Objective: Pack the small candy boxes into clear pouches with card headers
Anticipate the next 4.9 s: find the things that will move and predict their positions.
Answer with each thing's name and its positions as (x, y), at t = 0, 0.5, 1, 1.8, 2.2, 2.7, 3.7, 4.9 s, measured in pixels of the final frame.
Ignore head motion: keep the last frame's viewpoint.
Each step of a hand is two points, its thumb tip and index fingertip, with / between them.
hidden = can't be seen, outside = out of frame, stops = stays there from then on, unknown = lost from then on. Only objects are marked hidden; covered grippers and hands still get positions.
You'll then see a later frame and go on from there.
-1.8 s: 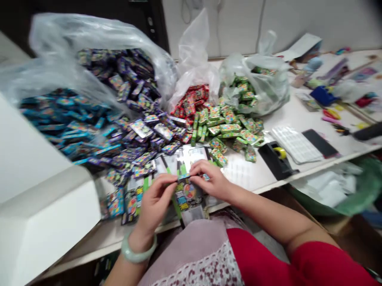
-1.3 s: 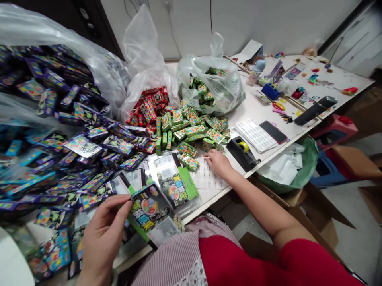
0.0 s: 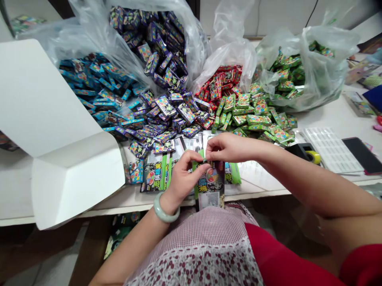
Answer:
clear candy pouch with black and green header: (210, 185) (210, 189) (84, 164) stops
clear candy pouch with black and green header: (154, 173) (154, 173) (154, 173) (154, 173) (154, 173) (154, 173) (159, 179) (182, 159)
left hand: (207, 165)/(203, 162) (198, 188)/(198, 174) (78, 174)/(85, 167) (90, 174)/(101, 164) (117, 195)/(122, 183) (167, 198)/(162, 181) (177, 181)/(169, 165) (171, 161)/(173, 149)
right hand: (207, 158)/(213, 161) (207, 159)/(207, 162) (125, 203)/(111, 202) (121, 207)/(105, 203) (180, 170)/(175, 169) (163, 163)/(159, 158) (165, 166)/(162, 147) (190, 149)/(191, 151)

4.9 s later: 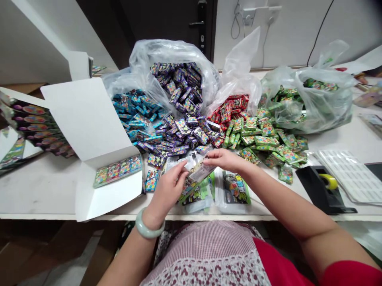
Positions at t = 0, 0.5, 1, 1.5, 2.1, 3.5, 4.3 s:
clear candy pouch with black and green header: (196, 172) (191, 171) (189, 170) (195, 172) (207, 193) (196, 203) hidden
left hand: (186, 173)/(188, 163) (184, 171)/(188, 169) (187, 165)/(190, 162) (189, 172)/(189, 166) (196, 182)/(188, 163) (193, 185)/(195, 184) unknown
right hand: (203, 164)/(203, 166) (198, 160)/(195, 160) (200, 170)/(204, 170) (200, 182)/(203, 178) (216, 177)/(218, 156) (213, 185)/(212, 184) (260, 165)/(256, 164)

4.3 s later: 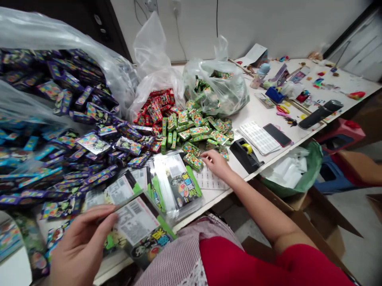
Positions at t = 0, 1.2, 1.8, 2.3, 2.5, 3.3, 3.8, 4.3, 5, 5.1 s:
clear candy pouch with black and green header: hidden (139, 240) (141, 237) (125, 203) (133, 202) (127, 201) (127, 207) (134, 209) (109, 208) (106, 210)
small green candy box: (193, 161) (193, 161) (193, 161) (193, 161) (194, 160) (176, 169) (168, 170) (159, 193) hidden hidden
right hand: (200, 160)/(197, 160) (130, 203)/(137, 203) (130, 205)/(130, 204) (199, 163)/(200, 158) (195, 166)/(198, 157) (174, 181)/(176, 158) (172, 183)/(165, 167) (166, 200)/(142, 190) (148, 118)/(154, 108) (147, 117)/(153, 108)

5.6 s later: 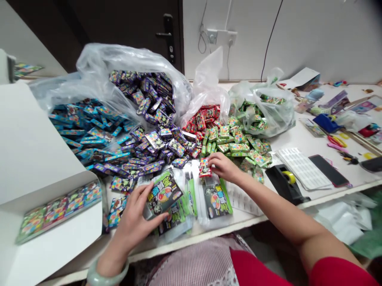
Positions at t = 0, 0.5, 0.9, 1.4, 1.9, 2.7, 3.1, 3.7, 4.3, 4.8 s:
clear candy pouch with black and green header: (159, 196) (168, 202) (174, 205) (170, 203) (159, 199) (166, 198) (168, 200) (174, 203) (180, 203) (175, 202)
small red candy box: (205, 167) (205, 176) (198, 197) (187, 192) hidden hidden hidden hidden hidden hidden
small purple candy box: (180, 162) (180, 162) (180, 162) (180, 162) (180, 162) (206, 178) (204, 173) (198, 193) (199, 192) (196, 189)
left hand: (165, 210)/(155, 183) (171, 214)/(166, 188) (174, 221)/(170, 190) (172, 220)/(165, 190) (162, 214)/(151, 186) (171, 213)/(164, 185) (172, 215)/(168, 186) (174, 225)/(171, 191) (177, 225)/(174, 191) (175, 223)/(170, 189)
right hand: (211, 167)/(207, 167) (206, 186)/(205, 165) (207, 203)/(189, 186) (190, 213)/(180, 181) (176, 155)/(178, 146) (208, 171)/(206, 163) (207, 189)/(203, 167) (207, 204)/(193, 184) (208, 202)/(190, 184) (206, 204)/(193, 178)

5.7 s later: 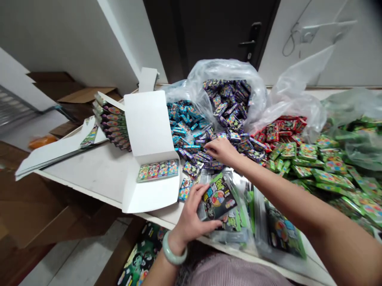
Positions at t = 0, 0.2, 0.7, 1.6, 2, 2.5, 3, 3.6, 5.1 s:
clear candy pouch with black and green header: (216, 200) (209, 202) (208, 196) (240, 202) (247, 205) (245, 207) (251, 207) (253, 214) (265, 241)
small blue candy box: hidden hidden (226, 159) (285, 201) (274, 206) (282, 211) (276, 205) hidden hidden
left hand: (222, 226)/(210, 185) (212, 228)/(200, 187) (210, 214)/(200, 184) (237, 217)/(240, 187) (241, 223)/(244, 191) (240, 226)/(244, 194) (243, 228)/(246, 194) (250, 211)/(241, 183) (248, 208)/(249, 211)
right hand: (208, 153)/(206, 151) (192, 147)/(192, 147) (229, 161)/(230, 164) (284, 214)/(279, 189) (280, 223)/(265, 196) (289, 227)/(270, 201) (279, 226)/(261, 195) (275, 198)/(274, 183) (268, 216)/(272, 219)

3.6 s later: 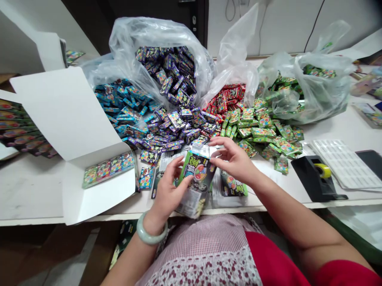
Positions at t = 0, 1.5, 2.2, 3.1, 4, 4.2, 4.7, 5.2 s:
clear candy pouch with black and green header: (195, 181) (203, 199) (206, 191) (210, 191) (207, 195) (204, 194) (205, 199) (108, 172)
left hand: (195, 179)/(184, 157) (190, 178)/(191, 180) (191, 173)/(191, 170) (200, 173)/(200, 169) (197, 172)/(199, 171) (201, 173)/(198, 171) (196, 193)/(194, 181) (109, 174)/(116, 163)
right hand: (210, 162)/(210, 149) (205, 179)/(209, 180) (254, 158)/(251, 158) (258, 160)/(258, 161) (204, 168)/(206, 171) (202, 167)/(205, 170) (202, 174)/(203, 175) (196, 183)/(196, 183)

